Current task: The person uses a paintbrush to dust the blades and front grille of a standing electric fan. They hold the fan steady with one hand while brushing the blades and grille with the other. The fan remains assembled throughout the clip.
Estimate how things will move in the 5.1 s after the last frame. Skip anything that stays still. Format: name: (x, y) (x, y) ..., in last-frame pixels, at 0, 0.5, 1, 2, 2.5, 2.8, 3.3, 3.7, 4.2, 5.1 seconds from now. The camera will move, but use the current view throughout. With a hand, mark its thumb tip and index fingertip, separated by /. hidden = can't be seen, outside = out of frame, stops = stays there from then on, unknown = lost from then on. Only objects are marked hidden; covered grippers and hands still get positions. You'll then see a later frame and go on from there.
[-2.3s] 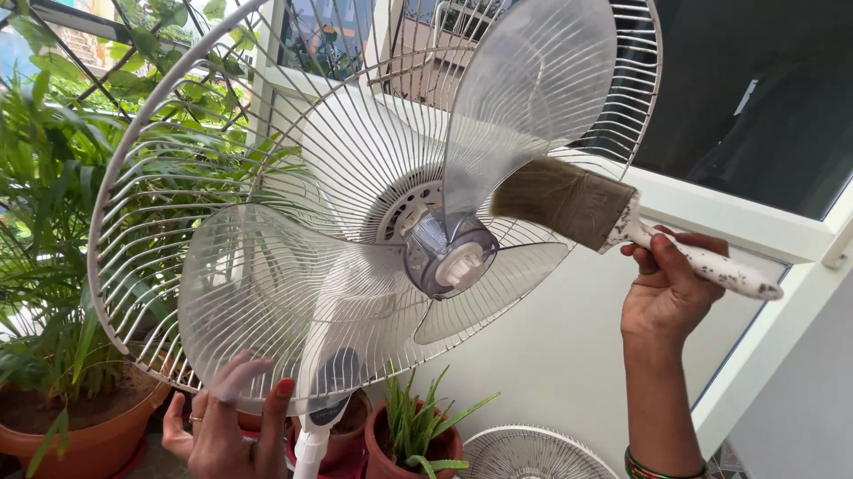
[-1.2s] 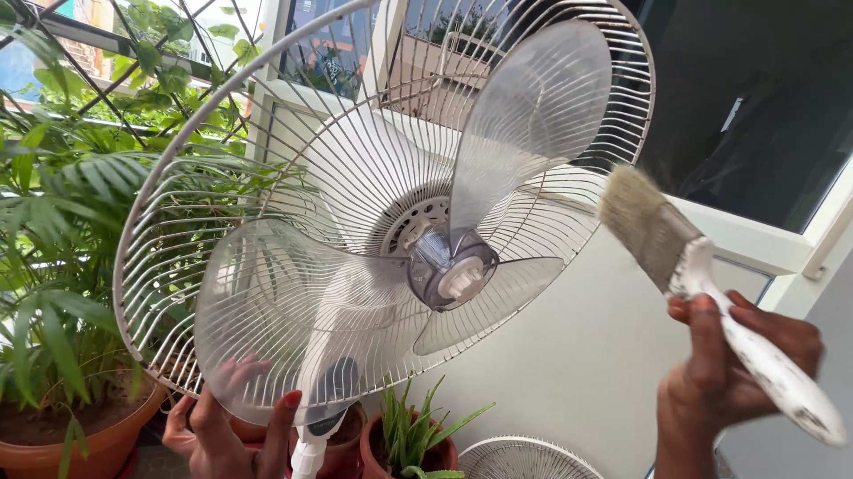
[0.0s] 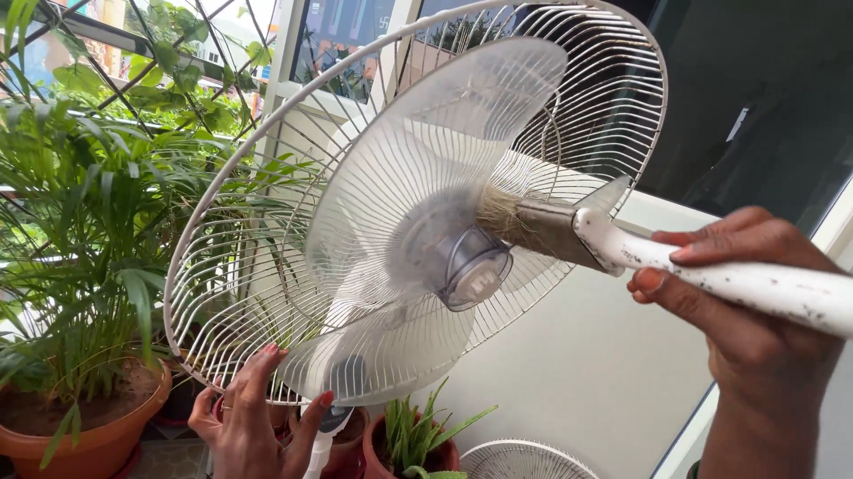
white-handled paintbrush: (606, 239) (635, 200) (672, 189) (644, 255) (743, 167) (635, 212) (699, 175) (779, 265) (650, 291) (380, 462)
left hand: (321, 402)/(264, 353) (316, 398)/(249, 353) (311, 395)/(250, 353) (315, 396)/(252, 355) (314, 396)/(251, 354) (313, 393)/(249, 352) (310, 396)/(252, 351) (312, 398)/(249, 353) (314, 393)/(246, 354) (337, 392)/(273, 356)
right hand: (633, 282)/(662, 273) (665, 227)/(698, 224) (679, 220)/(727, 228) (705, 302)/(750, 300) (784, 215)/(834, 219) (698, 222)/(714, 216) (732, 203)/(779, 210) (752, 308)/(794, 325) (626, 318)/(646, 330) (404, 457)/(417, 451)

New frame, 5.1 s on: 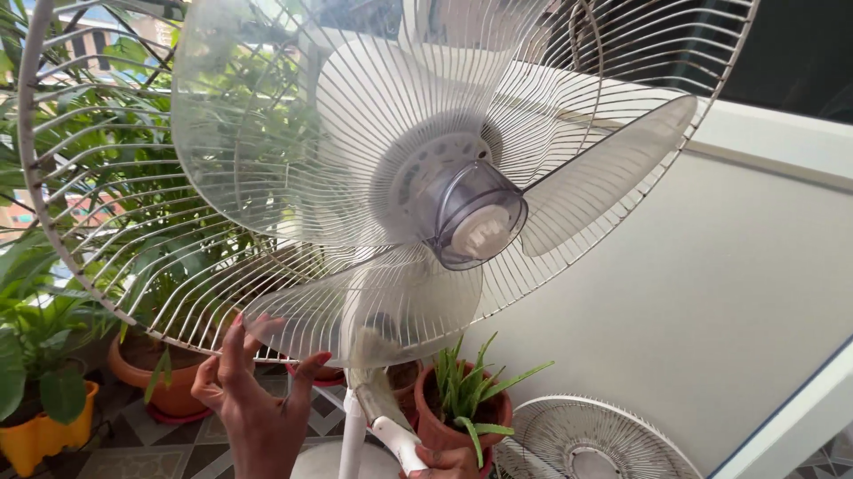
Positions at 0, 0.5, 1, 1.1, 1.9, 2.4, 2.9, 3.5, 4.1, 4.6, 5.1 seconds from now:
white-handled paintbrush: (389, 426) (443, 423) (383, 437) (383, 442) (402, 445) outside outside outside (396, 476) (378, 466) (423, 432)
left hand: (322, 360)/(238, 325) (324, 350)/(251, 344) (329, 355)/(271, 355) (330, 357)/(283, 361) (369, 433)/(345, 429) outside outside outside outside outside/(365, 475) unknown
right hand: (416, 422)/(428, 418) (450, 458)/(463, 460) outside/(390, 478) outside/(390, 477) (402, 473)/(406, 465) (449, 476)/(436, 448) (438, 452)/(429, 429) (437, 449)/(429, 424) (456, 409)/(457, 392) (521, 355)/(513, 328) (512, 348)/(513, 349)

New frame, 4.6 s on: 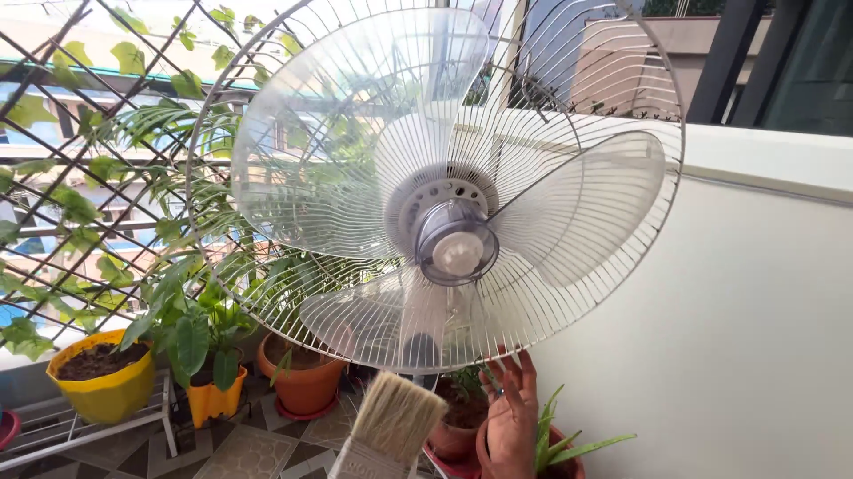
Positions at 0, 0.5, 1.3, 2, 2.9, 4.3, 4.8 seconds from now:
white-handled paintbrush: (377, 452) (408, 426) (485, 360) (483, 424) (330, 438) (425, 431) (516, 429)
right hand: (507, 374)/(516, 349) (502, 366)/(506, 368) (499, 401)/(507, 391) (505, 386)/(507, 376) (493, 374)/(502, 346) (466, 476)/(447, 462) (508, 457)/(490, 446)

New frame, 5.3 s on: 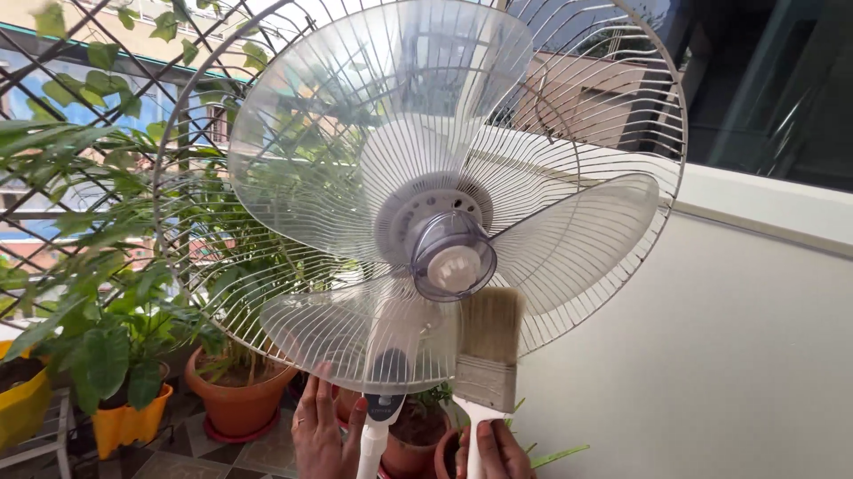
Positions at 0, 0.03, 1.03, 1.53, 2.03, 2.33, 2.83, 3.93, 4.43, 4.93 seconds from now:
white-handled paintbrush: (484, 397) (478, 396) (481, 431) (588, 345) (499, 413) (464, 369) (448, 372) (473, 451) (423, 425) (472, 468)
left hand: (361, 403)/(322, 367) (361, 403)/(323, 366) (354, 408)/(314, 367) (352, 412)/(308, 375) (349, 411)/(314, 371) (346, 413)/(310, 370) (346, 413)/(313, 367) (350, 408)/(319, 363) (347, 411)/(328, 369) (347, 414)/(335, 373)
right hand: (484, 424)/(469, 420) (479, 422)/(465, 421) (491, 464)/(497, 432) (547, 401)/(599, 366) (488, 455)/(506, 420) (466, 422)/(468, 388) (447, 422)/(453, 380) outside/(484, 436) outside/(429, 427) outside/(481, 477)

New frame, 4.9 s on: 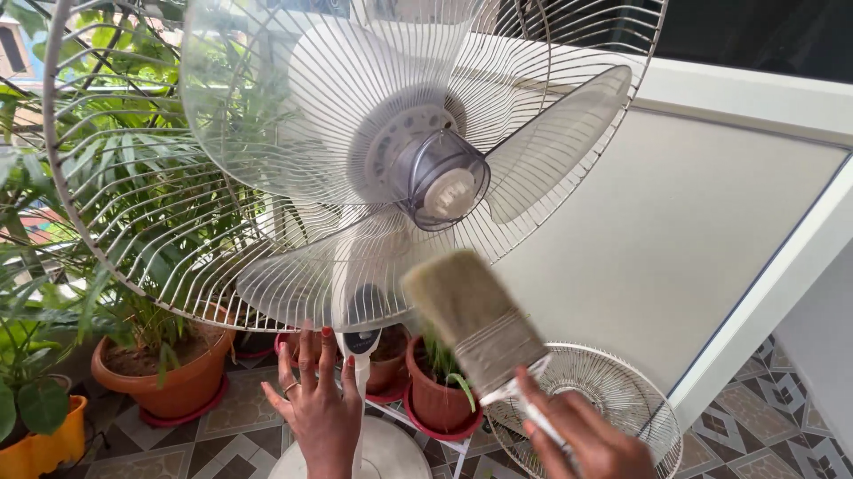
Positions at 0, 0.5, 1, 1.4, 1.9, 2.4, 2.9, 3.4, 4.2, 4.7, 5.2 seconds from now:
white-handled paintbrush: (507, 370) (510, 336) (532, 307) (509, 354) (436, 413) (444, 411) (439, 413) (449, 413) (458, 410) (461, 407) (472, 396)
translucent three-blade fan rotor: (444, 182) (444, 182) (444, 182) (444, 182) (444, 182) (444, 182) (407, 174) (425, 184) (416, 177) (385, 173) (415, 173)
left hand: (351, 364)/(327, 328) (350, 367)/(327, 329) (349, 366)/(326, 331) (350, 364)/(324, 329) (349, 373)/(317, 335) (477, 263)/(451, 213) (422, 221)/(476, 155) (442, 229)/(518, 164) (460, 227)/(534, 180) (426, 296)/(422, 259) (370, 286)/(337, 236)
right hand: (532, 425)/(520, 374) (532, 406)/(517, 346) (571, 374)/(564, 319) (528, 397)/(515, 349) (461, 375)/(467, 337) (464, 361)/(475, 327) (467, 362)/(477, 329) (467, 364)/(479, 333) (469, 369)/(480, 338) stops

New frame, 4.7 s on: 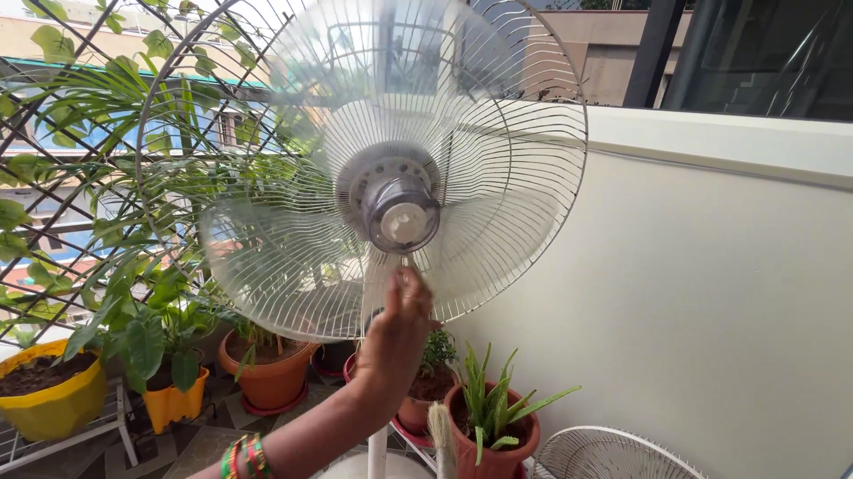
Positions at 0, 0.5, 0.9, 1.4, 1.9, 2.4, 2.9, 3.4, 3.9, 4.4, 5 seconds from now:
white-handled paintbrush: (444, 446) (457, 437) (450, 365) (393, 388) (546, 338) (537, 303) (488, 235) (517, 247) (525, 300) (458, 316) (424, 314)
translucent three-blade fan rotor: (403, 217) (410, 217) (412, 217) (412, 217) (412, 217) (412, 217) (412, 217) (428, 213) (409, 217) (406, 218) (428, 216)
left hand: (403, 319)/(403, 287) (336, 293)/(308, 248) (287, 284)/(321, 226) (270, 294)/(321, 236) (267, 302)/(319, 243) (255, 299)/(309, 249) (311, 348)/(299, 309) (334, 360)/(318, 319) (329, 358)/(314, 319) (323, 357)/(306, 319) (322, 355)/(304, 317)
right hand: (459, 412)/(477, 386) (456, 410)/(475, 386) (440, 407)/(463, 379) (408, 415)/(423, 381) (540, 376)/(561, 341) (548, 338)/(542, 303) (541, 267)/(498, 239) (556, 293)/(529, 253) (528, 322)/(534, 298) (485, 360)/(469, 308) (447, 366)/(438, 322)

